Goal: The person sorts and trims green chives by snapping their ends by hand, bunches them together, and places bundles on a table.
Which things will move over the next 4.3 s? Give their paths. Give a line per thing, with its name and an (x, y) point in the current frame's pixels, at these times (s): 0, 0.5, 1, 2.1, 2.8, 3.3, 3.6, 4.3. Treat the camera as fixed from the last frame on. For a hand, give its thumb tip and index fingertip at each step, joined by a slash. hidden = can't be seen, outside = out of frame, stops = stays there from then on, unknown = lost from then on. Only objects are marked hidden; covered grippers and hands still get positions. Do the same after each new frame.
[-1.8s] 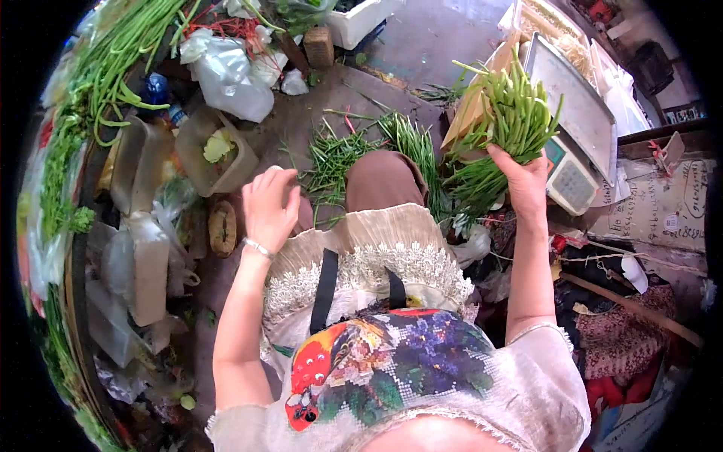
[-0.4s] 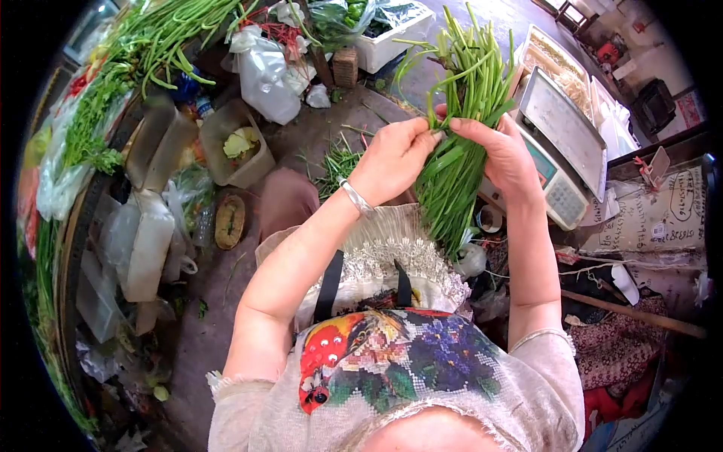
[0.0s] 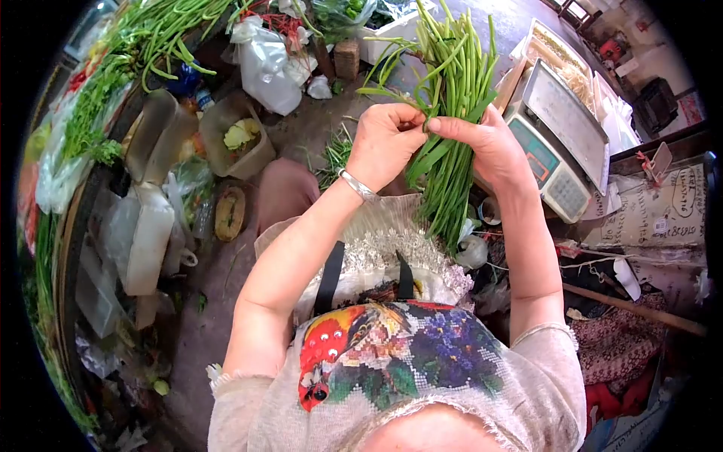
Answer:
large bunch of green chives: (454, 119) (434, 109) (355, 120) (340, 109) (336, 94) (337, 96) (341, 103) (338, 112)
left hand: (422, 135)/(421, 136) (454, 134)/(441, 90) (376, 112)/(384, 111) (358, 120)/(351, 114) (360, 105)/(359, 97) (358, 98)/(356, 94) (363, 107)/(358, 102) (360, 121)/(355, 123)
right hand: (437, 122)/(432, 97) (415, 96)/(409, 76) (398, 92)/(373, 76) (429, 194)/(429, 193) (362, 76)/(360, 76) (378, 71)/(369, 65) (388, 65)/(374, 71) (398, 62)/(401, 64)

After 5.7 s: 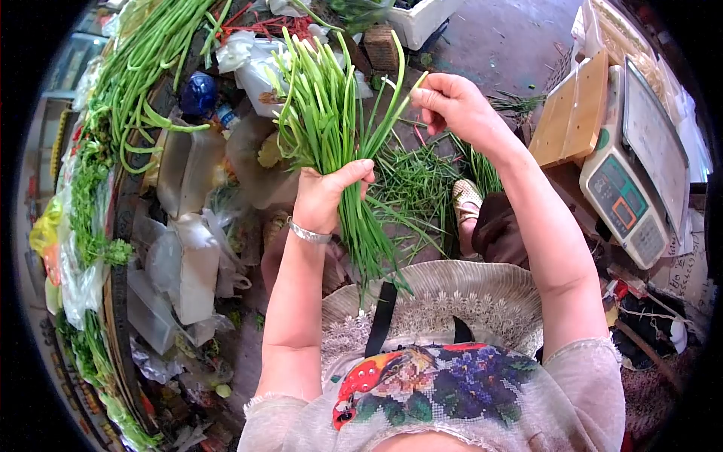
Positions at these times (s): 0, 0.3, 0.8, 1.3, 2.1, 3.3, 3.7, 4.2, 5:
large bunch of green chives: (336, 156) (332, 155) (336, 156) (330, 156) (320, 157) (350, 160) (350, 160) (325, 160) (341, 163)
small bunch of green chives: hidden hidden hidden hidden hidden (465, 136) (465, 143) (494, 87) (439, 163)
left hand: (369, 162)/(365, 162) (362, 160)/(360, 161) (368, 162)/(364, 162) (363, 166)/(355, 154) (353, 162)/(348, 153) (381, 176)/(376, 165) (381, 180)/(376, 164) (353, 162)/(353, 150) (366, 168)/(370, 149)
right hand: (416, 95)/(421, 110) (445, 66)/(444, 74) (419, 103)/(419, 108) (453, 71)/(453, 76) (442, 112)/(455, 109) (435, 62)/(435, 78) (420, 82)/(418, 96) (485, 41)/(485, 50) (391, 107)/(395, 117)

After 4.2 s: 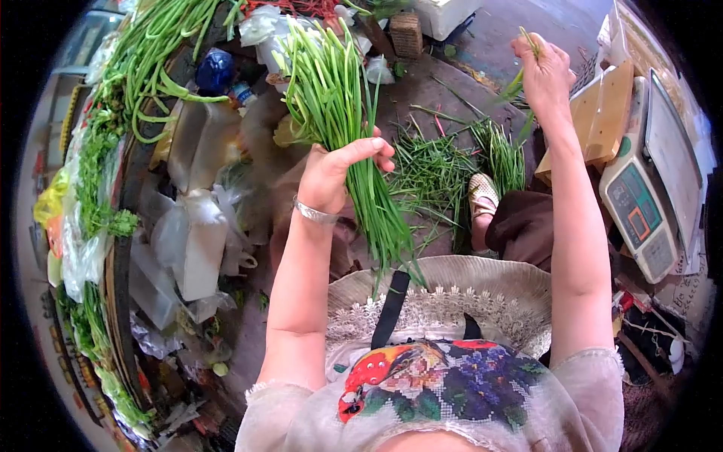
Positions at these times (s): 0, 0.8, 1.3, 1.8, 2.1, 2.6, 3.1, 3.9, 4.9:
large bunch of green chives: (348, 138) (365, 142) (374, 136) (389, 141) (383, 140) (298, 140) (349, 125) (374, 138) (343, 133)
small bunch of green chives: (524, 81) (467, 151) (465, 146) (485, 127) (487, 121) (528, 96) (441, 155) (475, 128) (505, 103)
left hand: (378, 142)/(378, 131) (391, 148)/(396, 131) (405, 153)/(404, 140) (420, 170)/(418, 147) (413, 159)/(410, 143) (326, 126)/(321, 121) (396, 140)/(385, 123) (412, 164)/(409, 138) (378, 148)/(373, 132)
right hand: (519, 35)/(517, 44) (421, 89)/(424, 100) (428, 81)/(437, 94) (462, 64)/(454, 66) (466, 49)/(463, 52) (518, 36)/(516, 34) (394, 130)/(400, 117) (450, 68)/(438, 77) (518, 38)/(517, 39)

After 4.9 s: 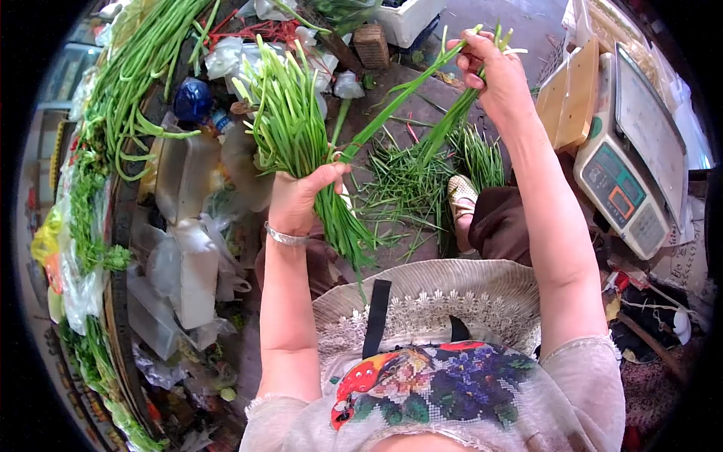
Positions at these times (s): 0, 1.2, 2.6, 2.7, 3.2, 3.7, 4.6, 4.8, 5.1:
large bunch of green chives: (305, 156) (280, 164) (328, 158) (328, 159) (324, 159) (273, 171) (307, 161) (296, 165) (263, 166)
small bunch of green chives: (461, 104) (469, 99) (439, 140) (441, 135) (447, 126) (484, 96) (442, 118) (459, 107) (480, 97)
left hand: (339, 166)/(334, 151) (310, 161)/(304, 149) (352, 166)/(357, 148) (352, 167)/(356, 148) (348, 165)/(354, 161) (284, 154)/(289, 153) (324, 161)/(332, 141) (314, 160)/(320, 152) (280, 152)/(281, 148)
right hand: (467, 36)/(466, 37) (485, 31)/(472, 33) (405, 66)/(402, 74) (410, 59)/(397, 63) (429, 47)/(421, 56) (504, 28)/(494, 33) (439, 41)/(440, 47) (473, 29)/(473, 36) (492, 25)/(489, 34)

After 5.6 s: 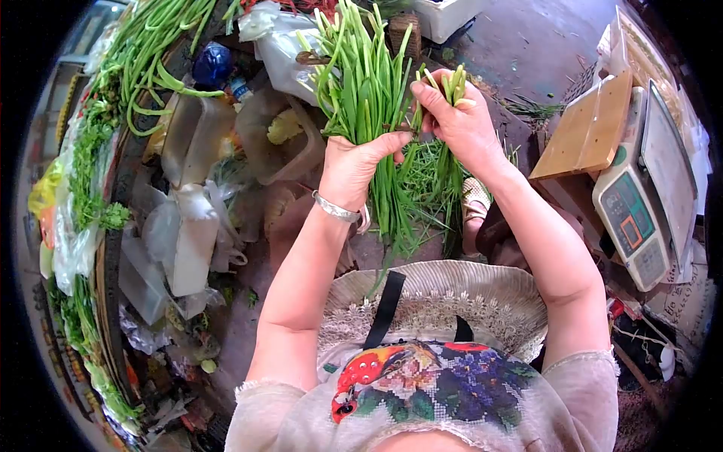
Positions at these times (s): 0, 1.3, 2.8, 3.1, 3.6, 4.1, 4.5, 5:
large bunch of green chives: (373, 127) (378, 138) (381, 144) (353, 135) (320, 132) (339, 127) (353, 132) (376, 141)
small bunch of green chives: (447, 147) (454, 143) (459, 140) (495, 116) (513, 97) (473, 148) (466, 131) (458, 136)
left hand: (405, 135)/(398, 116) (402, 142)/(405, 129) (405, 155)/(407, 140) (378, 143)/(379, 129) (343, 132)/(342, 118) (369, 137)/(369, 121) (380, 143)/(384, 129) (404, 157)/(406, 142)
right hand: (417, 88)/(421, 97) (423, 86)/(419, 90) (439, 64)/(434, 72) (520, 39)/(504, 42) (538, 39)/(522, 43) (430, 90)/(426, 100) (462, 58)/(453, 70) (429, 71)/(427, 76)

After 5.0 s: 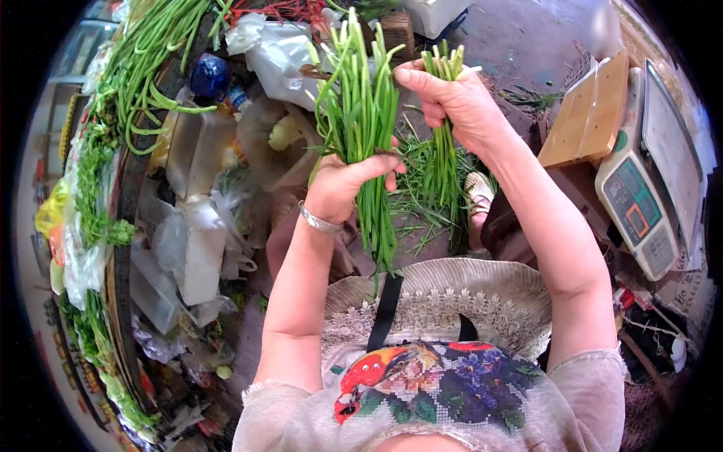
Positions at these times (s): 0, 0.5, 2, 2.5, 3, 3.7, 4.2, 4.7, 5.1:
large bunch of green chives: (364, 145) (349, 137) (349, 142) (368, 146) (352, 142) (355, 143) (344, 138) (312, 138) (331, 136)
small bunch of green chives: (444, 133) (454, 132) (482, 104) (448, 137) (475, 108) (451, 126) (479, 105) (531, 77) (456, 136)
left hand: (392, 159)/(394, 143) (375, 142)/(377, 134) (375, 152)/(376, 144) (394, 162)/(395, 153) (377, 153)/(380, 147) (377, 153)/(382, 146) (367, 152)/(369, 132) (336, 139)/(333, 128) (357, 145)/(357, 132)
right hand: (408, 70)/(408, 75) (421, 71)/(426, 75) (499, 23)/(491, 34) (415, 63)/(422, 75) (493, 32)/(488, 39) (419, 62)/(413, 67) (492, 26)/(479, 33) (581, 35)/(567, 33) (419, 71)/(426, 75)

